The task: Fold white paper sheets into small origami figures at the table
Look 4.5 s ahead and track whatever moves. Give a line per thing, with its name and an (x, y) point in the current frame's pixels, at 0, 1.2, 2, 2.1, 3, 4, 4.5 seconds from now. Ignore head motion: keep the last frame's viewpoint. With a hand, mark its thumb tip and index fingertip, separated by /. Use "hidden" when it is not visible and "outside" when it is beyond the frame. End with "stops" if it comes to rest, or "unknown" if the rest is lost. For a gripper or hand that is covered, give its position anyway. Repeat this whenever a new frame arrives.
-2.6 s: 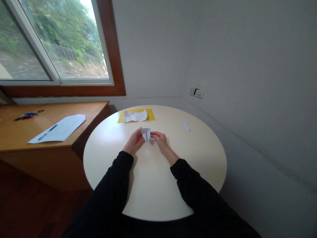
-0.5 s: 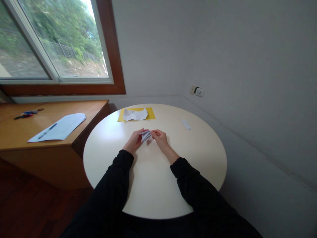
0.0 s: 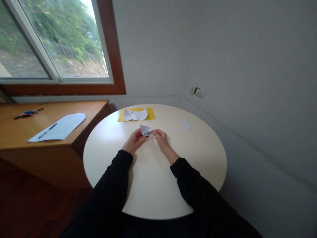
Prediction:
left hand: (144, 128)/(147, 129) (151, 135)/(151, 133) (152, 134)/(150, 133) (151, 133)/(149, 133) (148, 131)/(144, 135) (149, 134)/(148, 129) (148, 133)/(148, 132)

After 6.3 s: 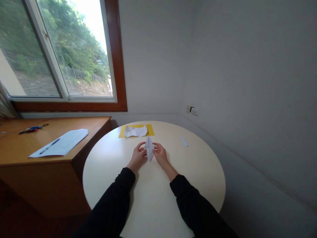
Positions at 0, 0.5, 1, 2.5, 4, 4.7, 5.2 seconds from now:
folded white origami paper: (149, 149) (149, 149) (149, 149) (150, 149) (151, 153) (151, 155) (149, 159)
left hand: (149, 150)/(147, 143) (149, 150)/(146, 147) (149, 150)/(149, 149) (149, 149)/(148, 149) (152, 150)/(151, 153) (153, 151)/(152, 149) (152, 156)/(152, 154)
right hand: (153, 151)/(152, 144) (153, 150)/(153, 147) (154, 151)/(151, 149) (152, 149)/(153, 149) (150, 149)/(151, 149) (154, 146)/(154, 147) (156, 152)/(157, 154)

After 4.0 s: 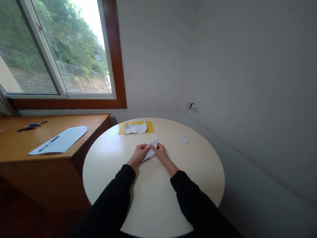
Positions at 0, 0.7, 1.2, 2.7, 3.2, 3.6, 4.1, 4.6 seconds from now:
left hand: (152, 146)/(151, 149) (153, 148)/(151, 146) (152, 152)/(152, 151) (146, 147)/(145, 144) (144, 145)/(144, 142) (143, 145)/(141, 142) (145, 146)/(143, 143) (145, 145)/(143, 140)
right hand: (150, 145)/(151, 146) (154, 142)/(154, 144) (156, 148)/(157, 150) (161, 148)/(161, 146) (160, 145)/(160, 144) (158, 144)/(160, 137) (153, 151)/(151, 143) (154, 148)/(152, 144)

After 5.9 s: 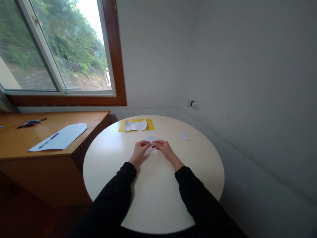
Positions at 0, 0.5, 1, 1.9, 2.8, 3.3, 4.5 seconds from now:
left hand: (152, 144)/(151, 144) (151, 143)/(150, 144) (151, 142)/(150, 143) (151, 141)/(147, 136) (150, 141)/(149, 140) (146, 140)/(141, 133) (151, 143)/(150, 144)
right hand: (154, 143)/(153, 143) (153, 142)/(153, 143) (152, 142)/(154, 144) (153, 141)/(155, 142) (152, 141)/(154, 140) (155, 139)/(156, 137) (152, 144)/(153, 140)

